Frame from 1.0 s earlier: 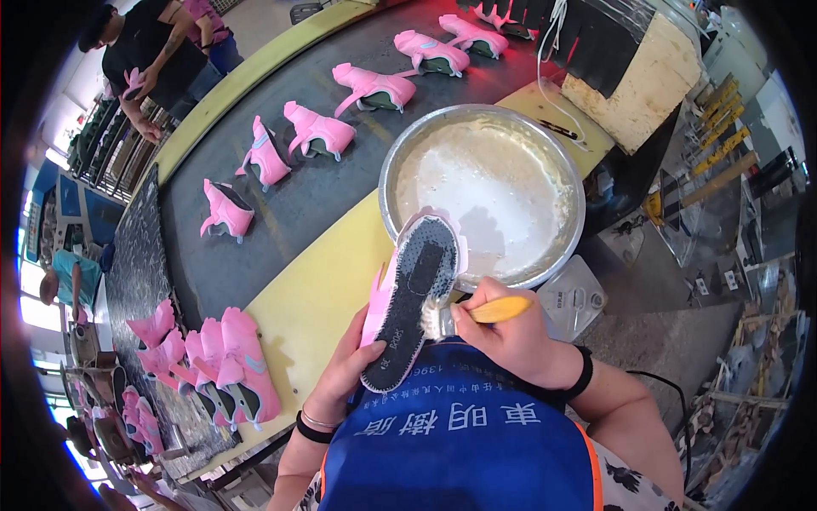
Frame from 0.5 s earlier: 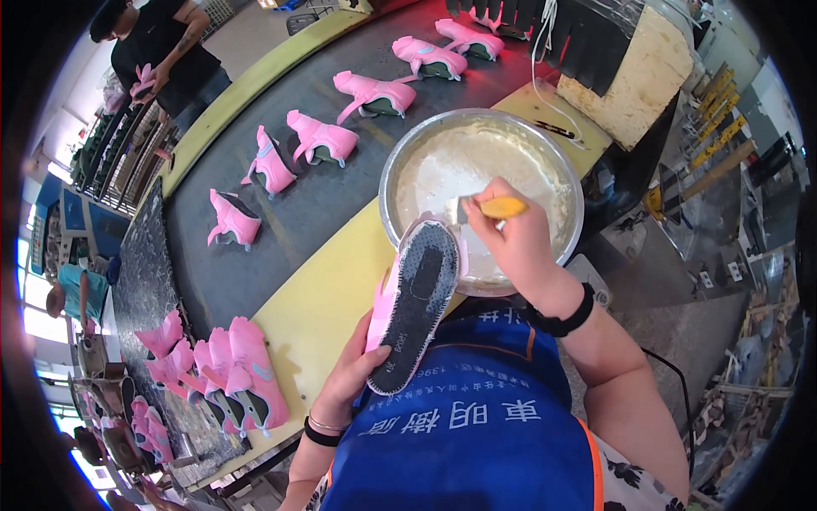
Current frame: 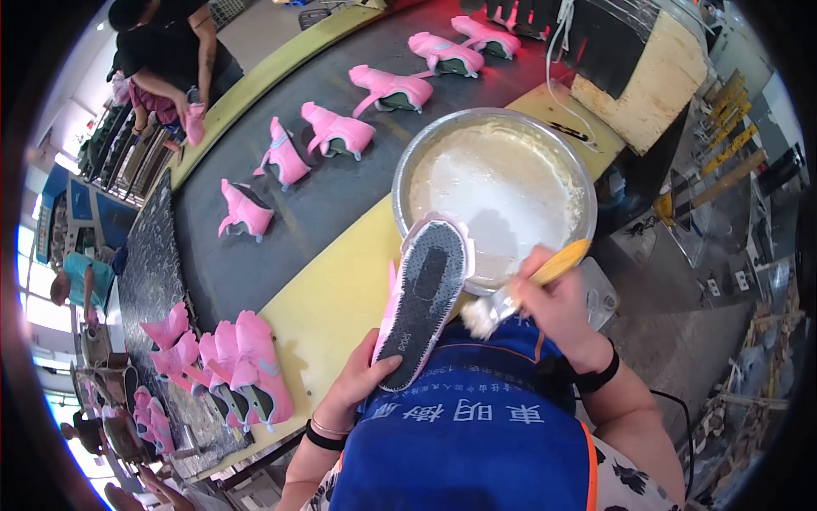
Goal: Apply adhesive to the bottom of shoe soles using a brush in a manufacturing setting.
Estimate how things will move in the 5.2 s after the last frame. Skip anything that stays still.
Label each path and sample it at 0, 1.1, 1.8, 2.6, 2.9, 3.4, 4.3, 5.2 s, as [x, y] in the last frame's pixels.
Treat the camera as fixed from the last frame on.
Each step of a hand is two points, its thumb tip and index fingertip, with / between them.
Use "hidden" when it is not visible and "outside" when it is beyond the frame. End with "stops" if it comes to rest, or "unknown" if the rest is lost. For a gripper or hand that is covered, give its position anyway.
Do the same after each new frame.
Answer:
yellow-handled glue brush: [526, 286] [533, 245] [532, 247] [544, 227] [558, 209] [494, 214] [420, 308] [438, 249]
pink shoe with dark sole: [423, 301] [211, 251] stops
pink shoe with dark sole: [262, 365] [262, 365] [243, 351] [286, 335] [288, 335] [321, 319] [355, 321] [358, 325]
left hand: [399, 358]/[399, 332] [237, 258]/[230, 259] [266, 363]/[255, 366] [312, 332]/[271, 302] [333, 364]/[285, 320] [325, 368]/[327, 313] [338, 348]/[364, 300] [339, 356]/[360, 304]
right hand: [512, 282]/[522, 288] [522, 237]/[530, 245] [523, 244]/[531, 250] [544, 223]/[542, 208] [552, 203]/[551, 194] [482, 220]/[493, 211] [420, 296]/[403, 297] [421, 248]/[434, 246]

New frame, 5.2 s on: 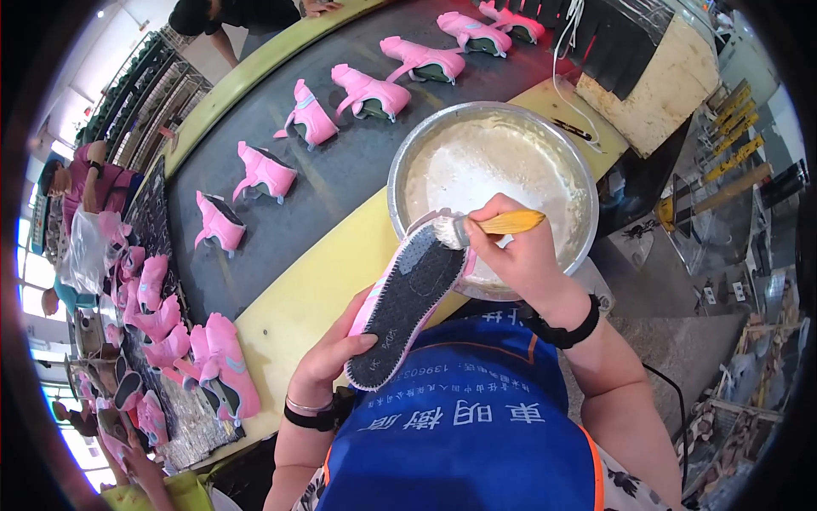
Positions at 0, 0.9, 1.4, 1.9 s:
yellow-handled glue brush: [488, 226] [486, 287] [486, 219] [527, 254]
left hand: [375, 340]/[392, 284] [382, 360]/[383, 298] [374, 364]/[379, 298] [377, 363]/[366, 330]
right hand: [470, 223]/[483, 223] [463, 280]/[480, 289] [463, 219]/[479, 228] [505, 248]/[516, 255]

